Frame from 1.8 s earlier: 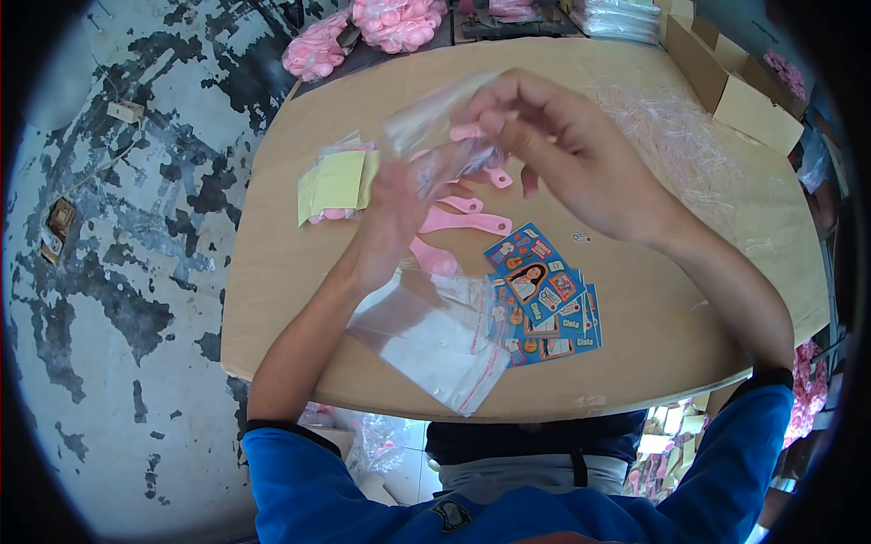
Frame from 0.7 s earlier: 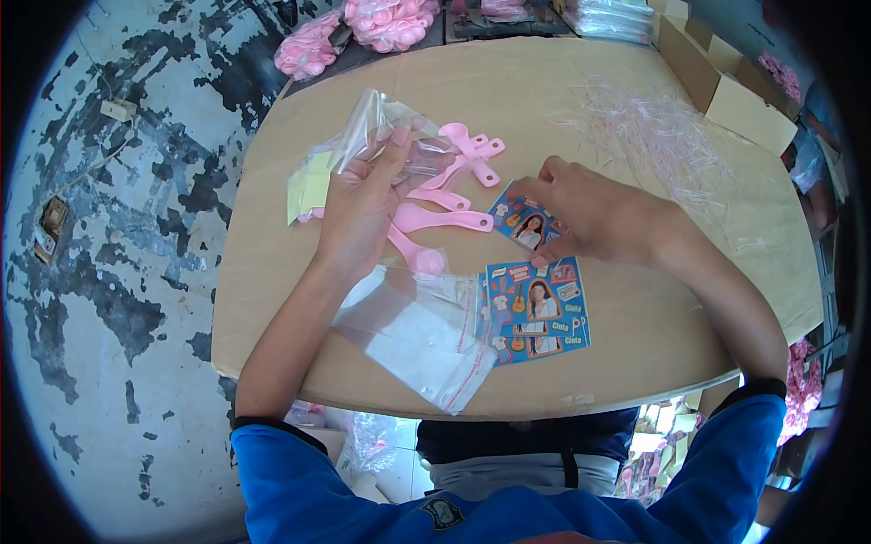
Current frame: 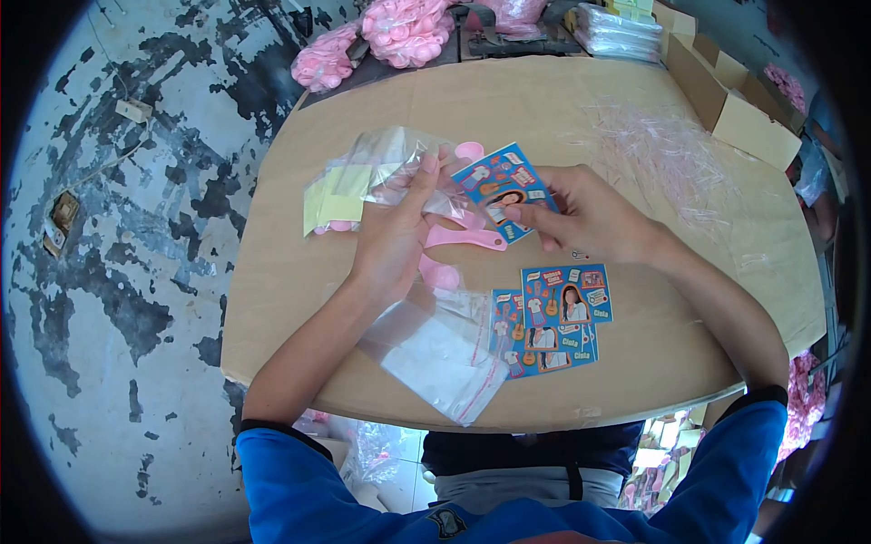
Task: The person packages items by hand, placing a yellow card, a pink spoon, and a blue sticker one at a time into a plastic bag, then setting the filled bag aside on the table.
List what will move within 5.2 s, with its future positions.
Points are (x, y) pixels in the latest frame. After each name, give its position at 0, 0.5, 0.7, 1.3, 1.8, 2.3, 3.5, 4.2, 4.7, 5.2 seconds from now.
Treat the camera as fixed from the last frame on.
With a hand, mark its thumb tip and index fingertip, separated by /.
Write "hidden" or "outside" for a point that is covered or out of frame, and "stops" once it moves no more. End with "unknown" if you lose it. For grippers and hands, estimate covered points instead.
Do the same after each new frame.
clear plastic bag: (401, 166) (410, 173) (428, 176) (470, 212) (458, 232) (388, 163) (416, 187) (569, 176) (438, 170) (440, 173)
blue sticker sheet with yellow back: (505, 192) (495, 208) (495, 210) (456, 212) (421, 233) (328, 182) (376, 190) (573, 203) (443, 208) (442, 218)
pink plastic spoon: (459, 237) (459, 237) (459, 237) (459, 237) (459, 237) (459, 237) (489, 193) (558, 189) (434, 157) (438, 155)
left hand: (430, 159)/(450, 157) (447, 169)/(463, 160) (448, 171)/(467, 158) (485, 198)/(493, 163) (522, 282)/(508, 182) (422, 168)/(399, 121) (452, 178)/(430, 138) (508, 241)/(498, 159) (460, 184)/(465, 156) (454, 180)/(475, 166)
right hand: (515, 215)/(502, 204) (518, 228)/(508, 222) (510, 216)/(499, 214) (501, 218)/(484, 212) (485, 223)/(477, 218) (489, 238)/(487, 222) (514, 192)/(504, 201) (577, 124)/(584, 136) (545, 507)/(560, 443) outside

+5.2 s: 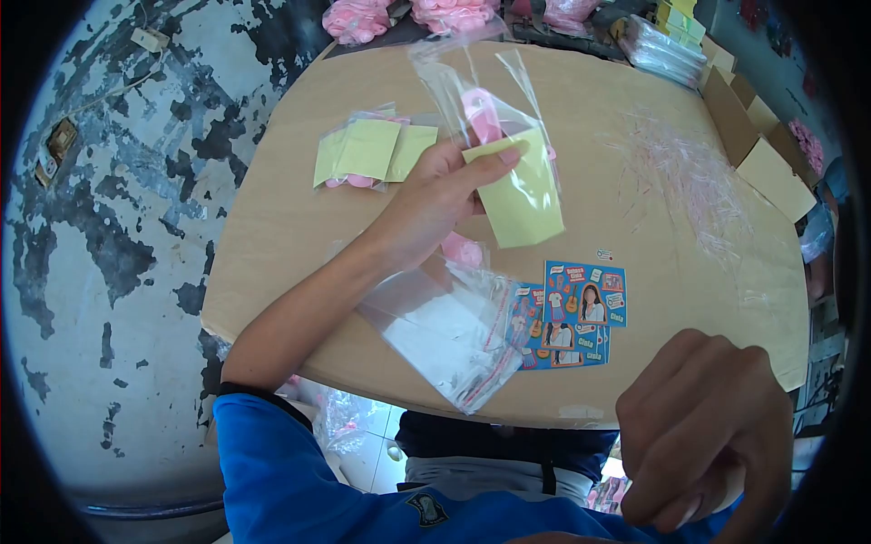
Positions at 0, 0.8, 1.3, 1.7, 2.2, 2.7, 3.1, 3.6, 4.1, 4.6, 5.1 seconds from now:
clear plastic bag: (493, 143) (564, 290) (564, 307) (547, 244) (549, 217) (544, 220) (544, 226) (546, 233) (535, 250) (526, 224) (362, 124)
blue sticker sheet with yellow back: (514, 188) (560, 329) (556, 349) (548, 288) (551, 265) (543, 260) (546, 254) (547, 244) (536, 264) (521, 243) (352, 126)
pink plastic spoon: (485, 125) (568, 270) (570, 283) (546, 225) (549, 204) (545, 197) (547, 195) (549, 187) (545, 186) (532, 157) (358, 143)
left hand: (512, 152)/(526, 144) (550, 219)/(562, 193) (556, 230)/(562, 197) (520, 175)/(538, 176) (532, 174)/(554, 177) (516, 160)/(539, 161) (526, 177)/(544, 167) (517, 179)/(538, 180) (487, 173)/(513, 196) (521, 189)/(491, 175) (351, 85)/(339, 70)
right hand: outside/(638, 542) (584, 207)/(583, 183) (590, 205)/(608, 190) (692, 139)/(683, 132) (573, 211)/(552, 198) (577, 204)/(553, 178) (579, 192)/(555, 173) (600, 196)/(578, 187) (600, 200)/(580, 199) (609, 178)/(586, 163) (462, 270)/(467, 239)

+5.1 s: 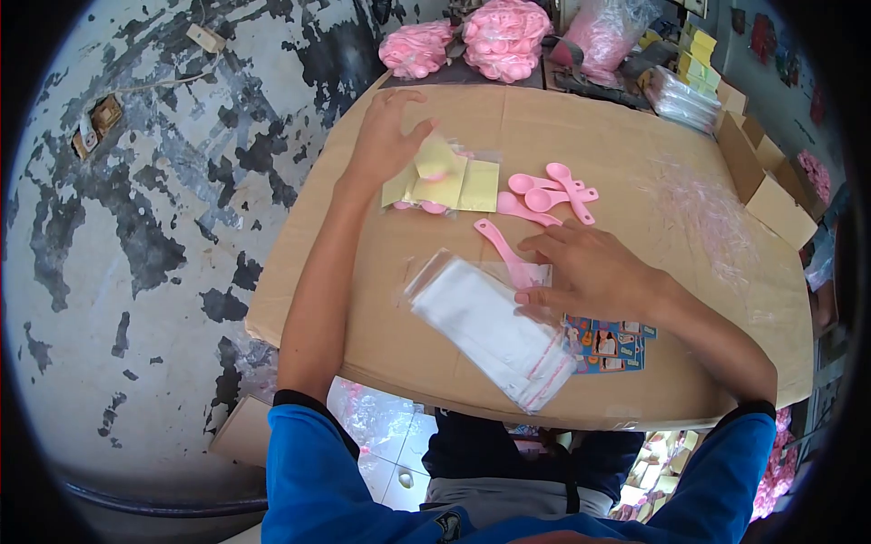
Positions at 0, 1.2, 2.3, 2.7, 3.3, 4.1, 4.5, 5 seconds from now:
clear plastic bag: (490, 326) (510, 149) (507, 164) (532, 189) (544, 181) (563, 211) (579, 245) (589, 266)
blue sticker sheet with yellow back: hidden (615, 254) (609, 223) (602, 243) (597, 241) (607, 235) (596, 240) (569, 252)
left hand: (432, 117)/(421, 101) (547, 167)/(555, 169) (581, 189)/(576, 182) (595, 206)/(590, 196) (606, 241)/(609, 233) (585, 204)/(593, 202) (611, 223)/(598, 199) (610, 302)/(618, 224)
right hand: (533, 284)/(536, 260) (629, 268)/(622, 266) (618, 238)/(602, 237) (612, 256)/(597, 247) (613, 254)/(596, 234) (616, 251)/(600, 244) (618, 248)/(604, 247) (621, 248)/(604, 251)

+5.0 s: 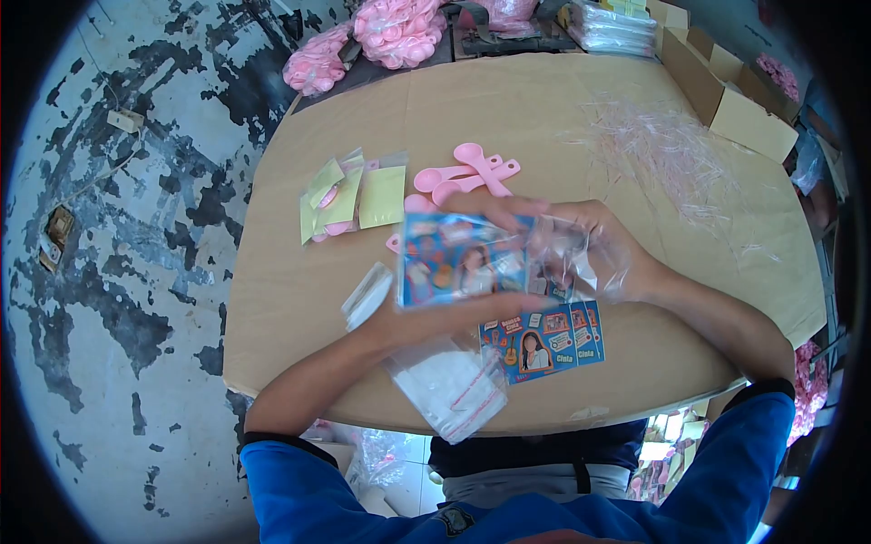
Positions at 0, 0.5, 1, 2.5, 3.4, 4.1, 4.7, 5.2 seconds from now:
clear plastic bag: (510, 258) (385, 159) (359, 170) (574, 55) (556, 273) (534, 302) (515, 280) (499, 259)
blue sticker sheet with yellow back: (465, 260) (331, 175) (322, 182) (510, 63) (553, 326) (530, 338) (502, 327) (489, 307)
pink plastic spoon: (482, 169) (482, 169) (520, 133) (652, 68) (568, 267) (558, 278) (535, 269) (521, 246)
left hand: (524, 309)/(511, 215) (411, 167)/(368, 120) (417, 177)/(367, 117) (374, 146)/(414, 130) (543, 286)/(562, 252) (505, 248)/(505, 207) (481, 220)/(503, 177) (465, 211)/(483, 171)
right hand: (528, 240)/(515, 244) (526, 161)/(523, 167) (543, 143)/(539, 146) (681, 58)/(672, 62) (544, 186)/(536, 188) (535, 221)/(534, 199) (600, 138)/(606, 133) (621, 92)/(602, 84)

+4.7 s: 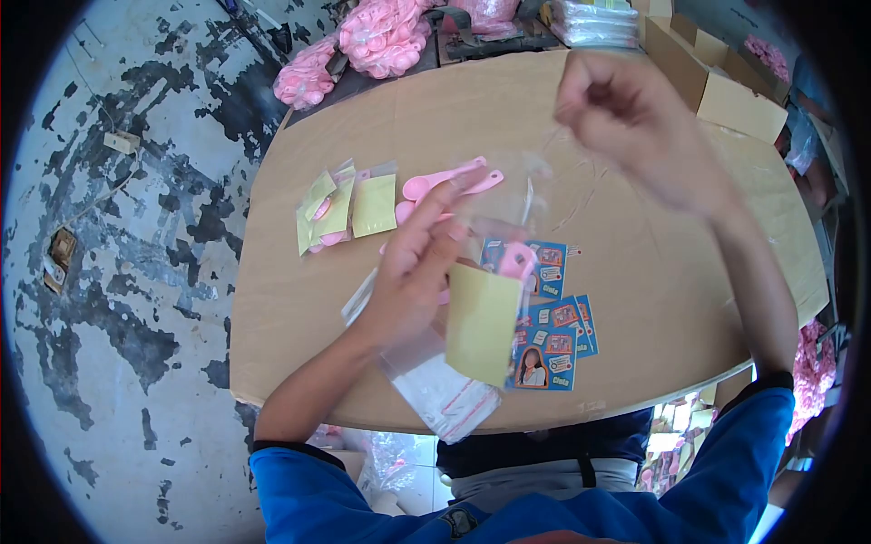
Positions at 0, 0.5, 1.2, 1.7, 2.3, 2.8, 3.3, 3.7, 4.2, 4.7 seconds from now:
clear plastic bag: (493, 279) (479, 256) (474, 252) (481, 257) (483, 265) (484, 271) (336, 174) (341, 189) (329, 193) (329, 193)
blue sticker sheet with yellow back: (483, 324) (473, 301) (480, 290) (488, 291) (485, 276) (482, 284) (340, 180) (342, 187) (329, 191) (329, 191)
pink plastic spoon: (516, 267) (503, 244) (491, 228) (496, 228) (491, 213) (496, 221) (323, 119) (346, 198) (330, 210) (330, 210)
clear plastic bag: hidden hidden hidden hidden hidden hidden (397, 369) (391, 372) (417, 350) (410, 205)
left hand: (462, 223)/(482, 180) (448, 215)/(464, 175) (448, 201)/(481, 206) (468, 212)/(488, 202) (456, 215)/(475, 208) (439, 226)/(456, 239) (327, 150)/(311, 141) (331, 181)/(334, 179) (397, 349)/(438, 334) (465, 315)/(495, 298)
right hand: (570, 134)/(577, 128) (596, 86)/(578, 79) (496, 233)/(487, 225) (502, 223)/(484, 218) (524, 217)/(492, 211) (536, 217)/(519, 230) (460, 236)/(444, 232) (438, 333)/(461, 320) (459, 306)/(463, 304) (486, 159)/(477, 144)

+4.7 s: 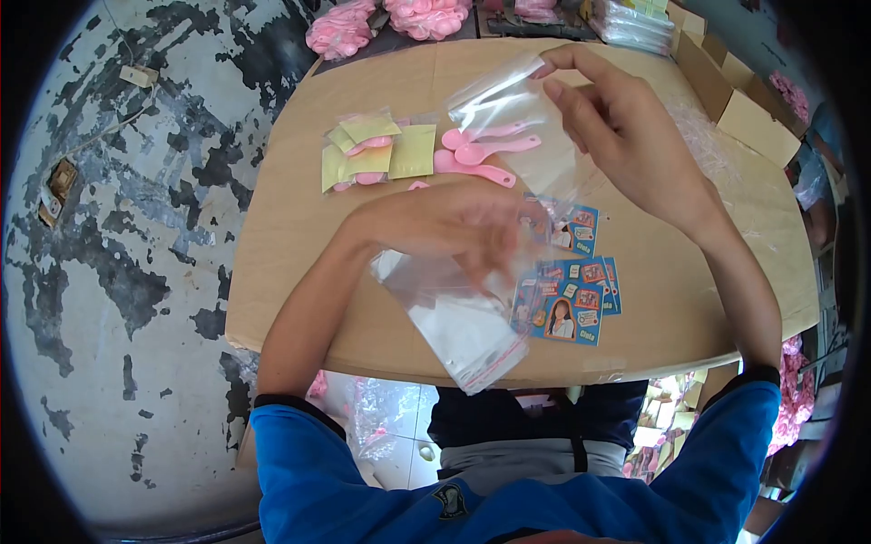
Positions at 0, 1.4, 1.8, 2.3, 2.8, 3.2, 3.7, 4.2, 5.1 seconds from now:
clear plastic bag: (510, 116) (414, 91) (426, 97) (461, 107) (530, 140) (441, 98) (413, 94) (472, 114) (558, 139)
blue sticker sheet with yellow back: (562, 228) (547, 141) (544, 147) (524, 151) (514, 145) (390, 105) (369, 100) (426, 120) (547, 198)
pink plastic spoon: (494, 148) (494, 148) (494, 148) (494, 148) (494, 148) (494, 148) (503, 145) (508, 139) (543, 160)
clear plastic bag: (542, 245) (522, 256) (522, 256) (522, 256) (522, 256) (522, 256) (522, 256) (522, 256) hidden
left hand: (519, 248)/(538, 242) (444, 100)/(448, 103) (454, 102)/(452, 103) (509, 130)/(509, 127) (463, 97)/(497, 85) (430, 91)/(419, 65) (402, 81)/(397, 68) (435, 99)/(450, 87) (550, 229)/(546, 168)
right hand: (560, 105)/(550, 93) (556, 146)/(544, 162) (553, 155)/(543, 172) (544, 169)/(528, 174) (540, 165)/(527, 159) (525, 155)/(516, 152) (537, 159)/(531, 155) (554, 137)/(532, 141) (546, 47)/(548, 51)

